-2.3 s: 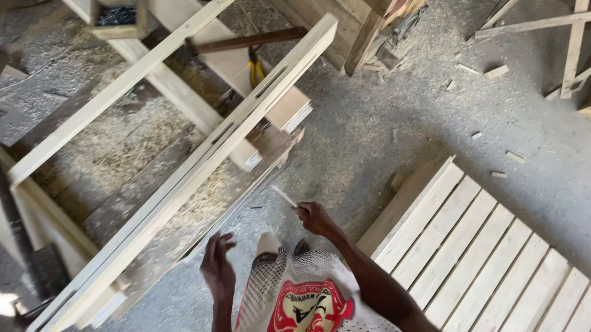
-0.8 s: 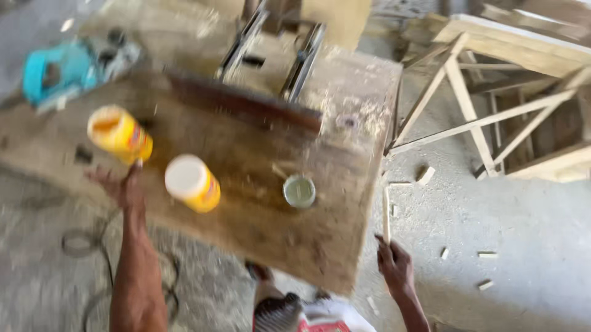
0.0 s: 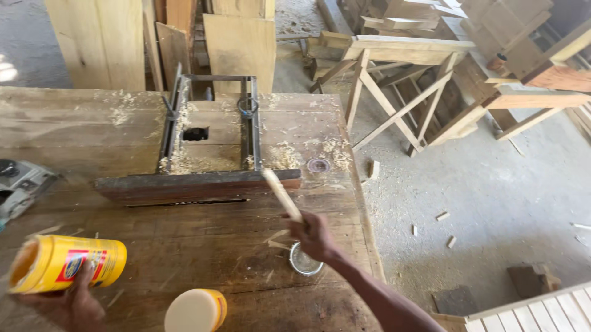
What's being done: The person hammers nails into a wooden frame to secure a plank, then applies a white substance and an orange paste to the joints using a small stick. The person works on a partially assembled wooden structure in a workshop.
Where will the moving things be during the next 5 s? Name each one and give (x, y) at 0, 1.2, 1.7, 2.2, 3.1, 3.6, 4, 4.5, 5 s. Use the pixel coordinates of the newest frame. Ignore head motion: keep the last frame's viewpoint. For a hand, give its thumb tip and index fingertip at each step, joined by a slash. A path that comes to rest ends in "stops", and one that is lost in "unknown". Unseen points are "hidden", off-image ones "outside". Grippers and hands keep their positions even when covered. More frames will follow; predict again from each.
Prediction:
open yellow glue jar: (70, 264) (519, 323) outside outside outside outside outside outside outside
thin wooden applicator stick: (286, 200) hidden outside outside outside outside outside outside hidden
left hand: (85, 263)/(24, 268) (505, 290)/(520, 301) outside outside outside outside outside outside outside
right hand: (293, 223)/(285, 220) outside outside outside outside outside outside unknown

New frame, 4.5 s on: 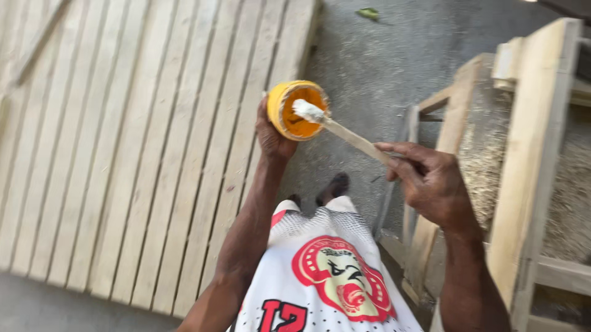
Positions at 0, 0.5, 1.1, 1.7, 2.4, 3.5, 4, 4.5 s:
open yellow glue jar: (297, 110) (348, 87) (405, 45) (415, 56) (415, 19) outside outside outside
thin wooden applicator stick: (351, 138) (503, 144) (555, 105) (551, 98) (551, 108) (523, 87) (507, 72) (519, 60)
left hand: (261, 99)/(281, 90) (335, 73)/(354, 71) (394, 18)/(411, 29) (405, 34)/(422, 47) outside/(423, 8) outside outside outside
right hand: (393, 164)/(381, 146) (508, 180)/(507, 169) (558, 135)/(564, 127) (562, 120)/(554, 122) (566, 136)/(563, 130) (524, 107)/(521, 107) (490, 56)/(487, 65) (518, 15)/(509, 42)

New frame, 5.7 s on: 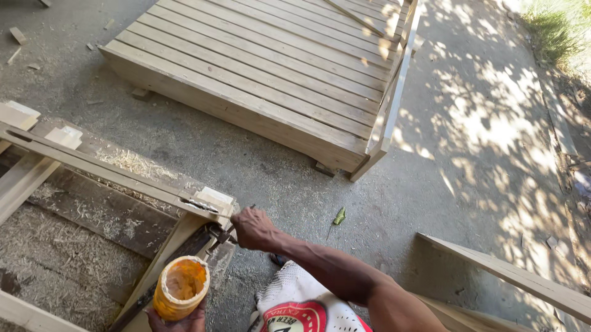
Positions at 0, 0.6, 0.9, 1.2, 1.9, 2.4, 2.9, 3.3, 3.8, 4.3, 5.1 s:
open yellow glue jar: (182, 288) (170, 266) (171, 249) (159, 244) (178, 232) (196, 219) (196, 205) (191, 201) (179, 199) (168, 199) (137, 176)
thin wooden applicator stick: (214, 213) (228, 205) (212, 238) (173, 246) (203, 233) (224, 213) (222, 198) (212, 197) (199, 192) (194, 180) (157, 148)
left hand: (147, 309)/(168, 277) (132, 293)/(140, 270) (117, 268)/(128, 243) (106, 257)/(119, 230) (121, 239)/(144, 213) (145, 226)/(162, 204) (149, 204)/(168, 182) (142, 198)/(165, 181) (133, 200)/(154, 181) (125, 205)/(139, 186) (97, 192)/(105, 173)
right hand: (250, 223)/(245, 227) (280, 206)/(266, 200) (253, 227)/(235, 229) (205, 257)/(189, 239) (229, 245)/(222, 226) (251, 225)/(247, 211) (246, 207)/(246, 197) (242, 205)/(243, 205) (224, 193)/(228, 195) (216, 177)/(199, 181) (194, 145)/(165, 143)

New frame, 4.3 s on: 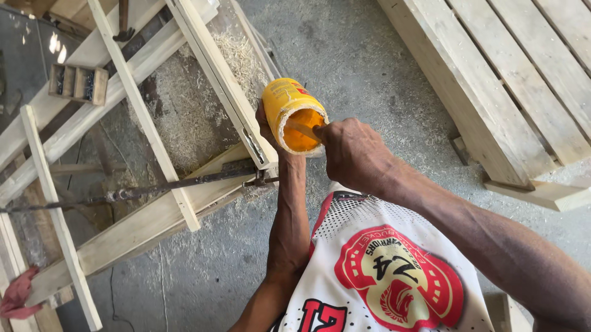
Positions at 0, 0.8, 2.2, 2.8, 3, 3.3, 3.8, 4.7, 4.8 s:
open yellow glue jar: (295, 115) (281, 74) (225, 56) (248, 58) (259, 50) (257, 40) (255, 43) (223, 17) (219, 15)
thin wooden applicator stick: (311, 134) (295, 74) outside outside outside outside outside outside outside
left hand: (257, 103)/(277, 87) (244, 76)/(258, 56) (216, 78)/(213, 66) (235, 86)/(230, 70) (246, 82)/(240, 69) (248, 74)/(241, 64) (252, 75)/(243, 71) (215, 52)/(206, 48) (211, 49)/(202, 45)
right hand: (334, 146)/(317, 136) (335, 91)/(307, 69) outside outside outside outside outside outside outside

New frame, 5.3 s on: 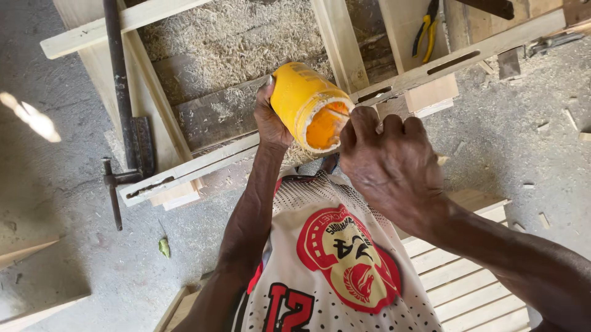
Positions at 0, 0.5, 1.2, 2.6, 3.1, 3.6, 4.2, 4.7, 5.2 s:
open yellow glue jar: (312, 107) (319, 109) (311, 107) (314, 101) (307, 101) (305, 99) (307, 82) (315, 92) (299, 134)
thin wooden applicator stick: (342, 114) (336, 121) (329, 128) (341, 103) (329, 114) (332, 124) (366, 114) (454, 86) (427, 81)
left hand: (271, 86)/(291, 67) (283, 80)/(305, 60) (276, 81)/(286, 78) (279, 78)/(299, 70) (271, 79)/(303, 67) (267, 76)/(288, 66) (274, 68)/(291, 55) (282, 94)/(301, 73) (270, 147)/(279, 123)
right hand: (363, 133)/(375, 126) (364, 156)/(368, 138) (347, 142)/(343, 132) (351, 134)/(352, 123) (342, 132)/(339, 117) (339, 139)/(340, 128) (386, 147)/(393, 131) (486, 108)/(484, 92) (468, 77)/(457, 74)

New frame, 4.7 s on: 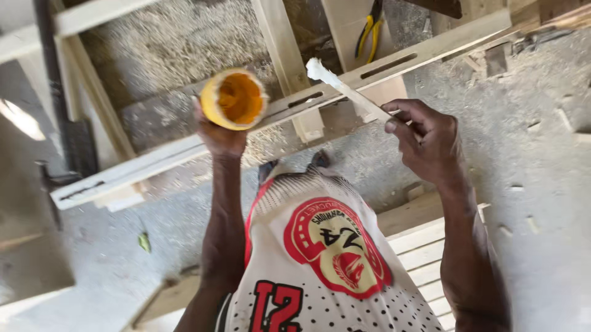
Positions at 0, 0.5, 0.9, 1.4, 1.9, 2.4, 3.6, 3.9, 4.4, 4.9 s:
open yellow glue jar: (234, 100) (221, 142) (226, 148) (231, 163) (264, 168) (307, 212) (342, 241) (330, 219) (283, 148) (257, 103)
thin wooden applicator stick: (357, 98) (344, 91) (332, 88) (340, 84) (330, 73) (322, 72) (324, 54) (336, 52) (326, 61) (340, 85)
left hand: (194, 102)/(217, 80) (186, 156)/(198, 131) (190, 160)/(204, 136) (195, 174)/(208, 149) (237, 194)/(238, 167) (298, 242)/(288, 220) (341, 273)/(326, 251) (326, 251)/(314, 227) (274, 187)/(267, 156) (238, 142)/(230, 125)
right hand: (390, 122)/(387, 105) (384, 87)/(373, 83) (368, 74)/(359, 74) (377, 65)/(365, 69) (364, 49)/(351, 52) (360, 51)/(342, 55) (340, 39)/(333, 34) (357, 24)/(347, 27) (359, 33)/(347, 36) (377, 66)/(360, 63)

